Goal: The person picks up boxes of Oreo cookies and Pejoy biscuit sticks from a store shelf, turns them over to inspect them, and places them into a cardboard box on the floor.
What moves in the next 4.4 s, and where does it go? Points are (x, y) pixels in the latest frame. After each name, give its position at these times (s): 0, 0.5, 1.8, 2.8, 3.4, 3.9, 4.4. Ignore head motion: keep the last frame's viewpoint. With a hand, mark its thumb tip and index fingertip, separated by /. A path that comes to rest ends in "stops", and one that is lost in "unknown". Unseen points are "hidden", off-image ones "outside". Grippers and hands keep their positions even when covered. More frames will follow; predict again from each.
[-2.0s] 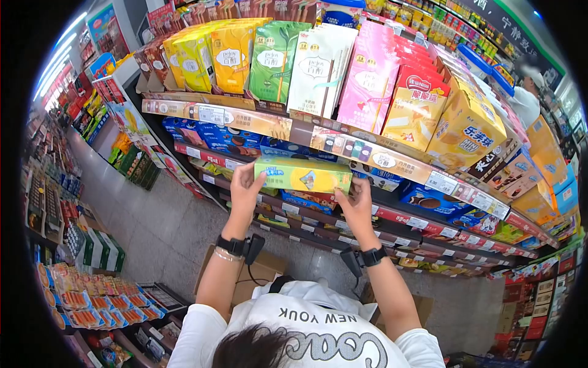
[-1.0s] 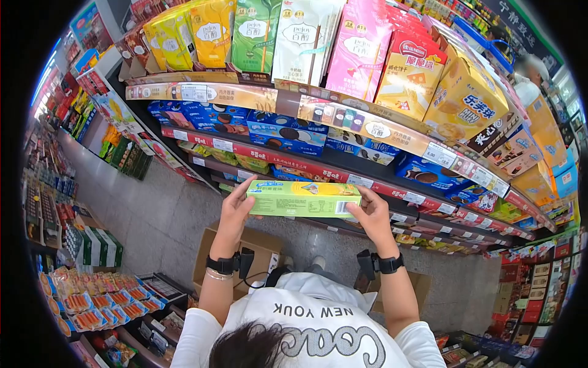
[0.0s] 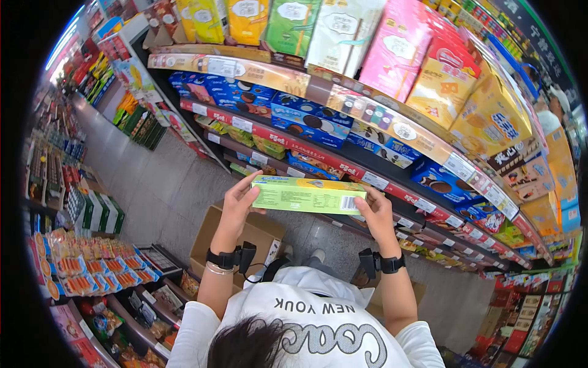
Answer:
green and yellow Oreo box: (308, 196) (240, 229) (266, 258) (271, 253) stops
left hand: (257, 187)/(260, 172) (211, 245)/(205, 231) (260, 265)/(260, 269) (258, 267)/(257, 268) (226, 261)/(226, 259) (262, 185)/(261, 178) (280, 111)/(273, 99)
right hand: (354, 200)/(356, 186) (272, 218)/(267, 197) (268, 250)/(267, 243) (263, 248)/(264, 245) (272, 210)/(272, 207) (340, 180)/(343, 171) (354, 129)/(359, 121)

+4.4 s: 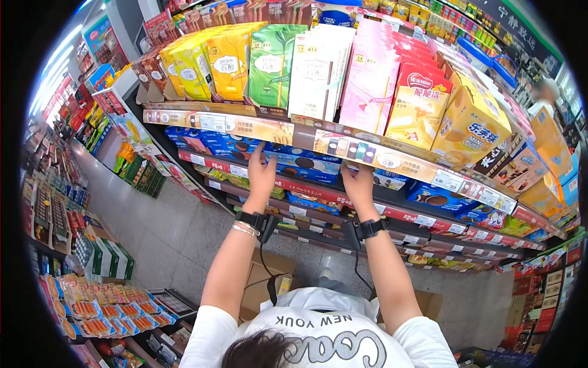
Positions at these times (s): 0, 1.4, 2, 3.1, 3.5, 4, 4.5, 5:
green and yellow Oreo box: hidden (305, 164) (290, 221) (272, 250) (256, 261) (226, 276) (232, 300) (264, 292)
left hand: (273, 157)/(265, 146) (273, 169)/(262, 155) (248, 220)/(244, 213) (219, 246)/(232, 237) (205, 263)/(216, 253) (198, 291)/(193, 277) (229, 318)/(221, 316) (262, 305)/(257, 304)
right hand: (342, 164)/(347, 156) (340, 184)/(348, 172) (336, 228)/(343, 218) (312, 247)/(315, 235) (293, 251)/(295, 239) (252, 273)/(252, 248) (239, 288)/(229, 275) (267, 286)/(263, 276)

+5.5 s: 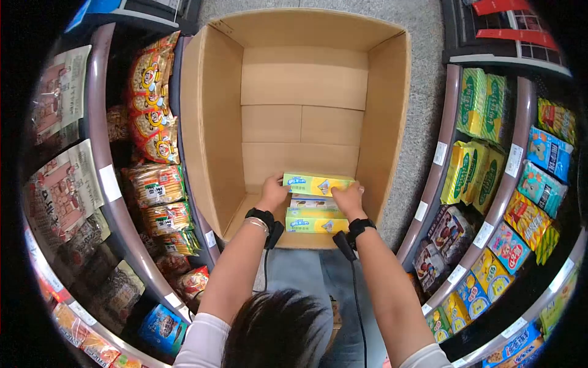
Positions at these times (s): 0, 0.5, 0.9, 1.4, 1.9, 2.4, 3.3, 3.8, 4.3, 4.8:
green and yellow Oreo box: (318, 185) (328, 174) stops
left hand: (290, 187)/(288, 174) (301, 187)/(304, 178) (274, 235)/(277, 224) outside unknown
right hand: (334, 190)/(356, 183) (329, 194)/(347, 186) (358, 252)/(358, 243) outside unknown

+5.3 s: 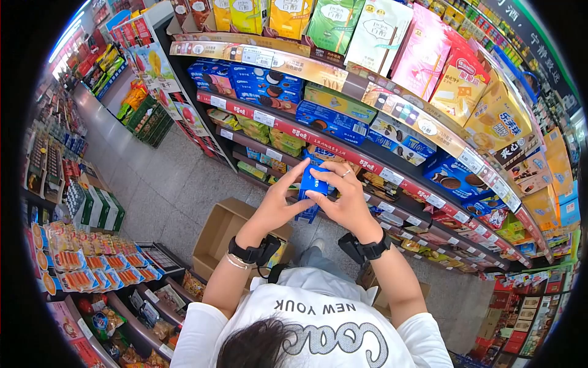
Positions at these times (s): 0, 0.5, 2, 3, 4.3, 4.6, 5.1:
blue and white Oreo box: (313, 189) (294, 186) (234, 258) (266, 251) stops
left hand: (315, 204)/(309, 161) (264, 172)/(256, 156) (216, 272)/(217, 271) (263, 260)/(259, 263) (259, 256)/(257, 257) (254, 264)/(255, 263) (228, 252)/(231, 251)
right hand: (313, 195)/(315, 175) (320, 204)/(327, 175) (237, 239)/(238, 230) (266, 243)/(264, 233) (267, 246)/(265, 242) (258, 242)/(261, 241) (238, 226)/(242, 227)

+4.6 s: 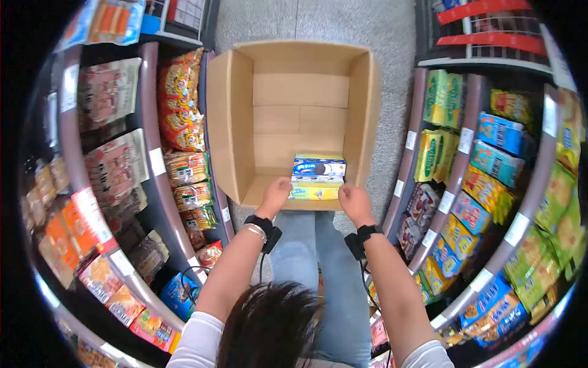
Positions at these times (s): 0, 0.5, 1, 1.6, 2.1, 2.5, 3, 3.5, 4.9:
blue and brown chocolate Oreo box: (520, 351) (520, 351) (520, 351) (520, 351) (519, 352) (515, 367) hidden hidden hidden
left hand: (290, 185)/(290, 181) (325, 287)/(329, 279) outside/(452, 365) unknown
right hand: (341, 191)/(342, 191) (432, 347)/(426, 336) outside outside outside outside unknown

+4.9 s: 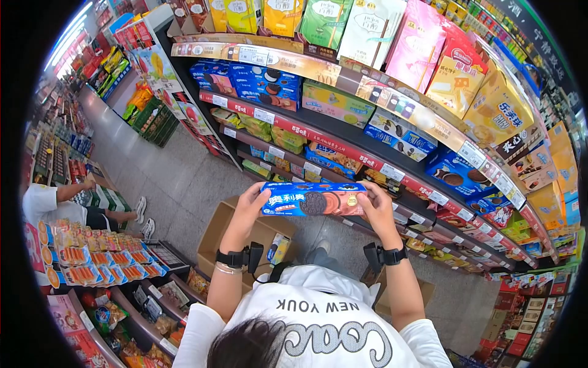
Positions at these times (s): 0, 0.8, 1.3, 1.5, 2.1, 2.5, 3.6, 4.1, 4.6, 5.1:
blue and brown chocolate Oreo box: (313, 200) (311, 205) (297, 209) (273, 215) (262, 268) (269, 253) (277, 248) (277, 248) hidden hidden
left hand: (268, 190)/(273, 186) (264, 193)/(273, 189) (254, 204)/(259, 196) (229, 218)/(233, 207) (249, 277)/(246, 276) (260, 260)/(255, 263) (263, 262)/(262, 261) (248, 244)/(248, 240) (298, 209)/(299, 201) (370, 146)/(363, 128)
right hand: (357, 196)/(358, 182) (348, 208)/(351, 191) (333, 205)/(335, 193) (301, 208)/(304, 190) (265, 252)/(263, 245) (269, 240)/(269, 234) (268, 240)/(270, 241) (272, 212)/(274, 213) (378, 196)/(375, 192) (419, 169)/(435, 159)

